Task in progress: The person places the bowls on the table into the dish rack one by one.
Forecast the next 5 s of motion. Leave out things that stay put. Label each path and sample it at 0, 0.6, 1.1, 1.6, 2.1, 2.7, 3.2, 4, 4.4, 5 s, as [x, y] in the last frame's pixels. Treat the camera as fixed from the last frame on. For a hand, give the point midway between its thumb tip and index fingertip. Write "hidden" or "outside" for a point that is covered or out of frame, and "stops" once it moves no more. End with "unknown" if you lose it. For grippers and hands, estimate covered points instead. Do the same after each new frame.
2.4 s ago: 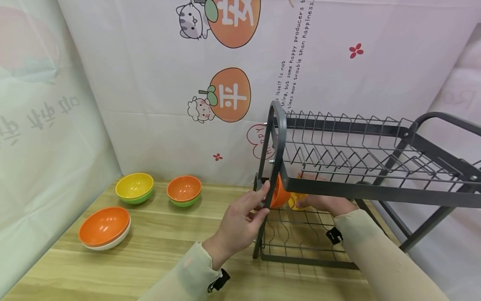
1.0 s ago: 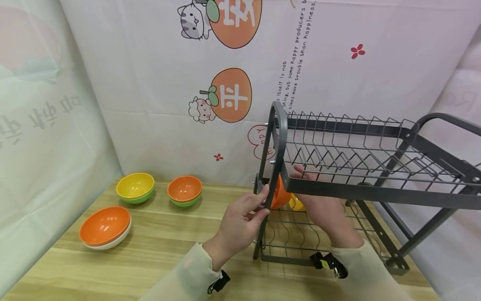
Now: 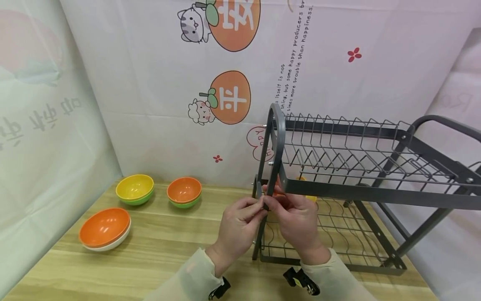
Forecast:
left hand: [271, 205] [265, 205] [185, 198] unknown

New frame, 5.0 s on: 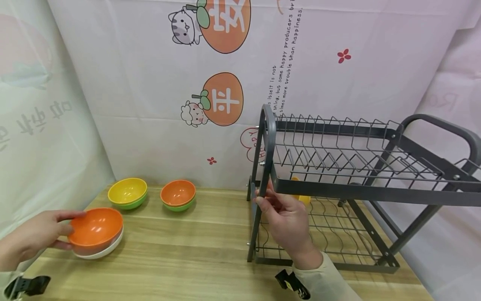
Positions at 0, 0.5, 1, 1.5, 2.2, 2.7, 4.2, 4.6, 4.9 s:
orange plastic bowl: [96, 229] [123, 229] [174, 243] [203, 256] [213, 256] [232, 259] [294, 246] [320, 218] [326, 208]
left hand: [83, 221] [116, 223] [166, 235] [193, 245] [203, 247] [221, 247] [257, 211] [261, 208] [262, 207]
right hand: [262, 197] [262, 197] [262, 196] [261, 196] [268, 208] [267, 230] [316, 229] [341, 208] [340, 199]

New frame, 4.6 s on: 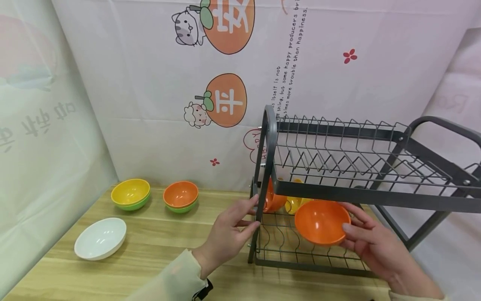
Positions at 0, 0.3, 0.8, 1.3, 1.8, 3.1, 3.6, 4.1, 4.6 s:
orange plastic bowl: [322, 222] [329, 212] [331, 210] [327, 207] [324, 205] hidden [325, 207] stops
right hand: [345, 212] [344, 202] [335, 196] unknown

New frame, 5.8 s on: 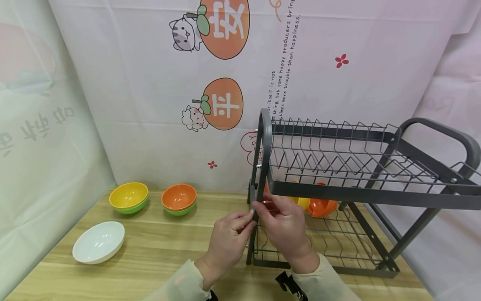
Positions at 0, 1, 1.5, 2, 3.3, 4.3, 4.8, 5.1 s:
white bowl: [98, 242] [98, 242] [98, 242] [98, 242] [106, 241] [124, 240] [144, 241] [166, 239]
left hand: [260, 217] [185, 206] [88, 214] unknown

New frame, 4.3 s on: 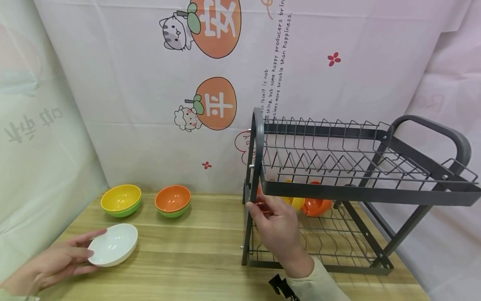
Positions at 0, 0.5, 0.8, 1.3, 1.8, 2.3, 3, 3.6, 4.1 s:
white bowl: [113, 245] [133, 246] [156, 243] [187, 246] [205, 247] [211, 255] [227, 258] [240, 255] [258, 253]
left hand: [103, 242] [125, 240] [148, 236] [180, 238] [195, 241] [202, 246] [217, 249] [230, 247] [237, 228]
right hand: [253, 203] [253, 202] [253, 203] [253, 203] [255, 202] [257, 232] [247, 241] [260, 234] [279, 231]

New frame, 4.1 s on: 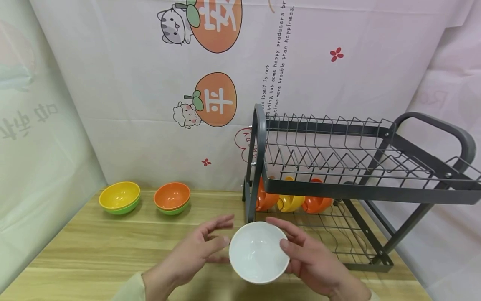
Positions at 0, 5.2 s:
left hand: [238, 227] [257, 214]

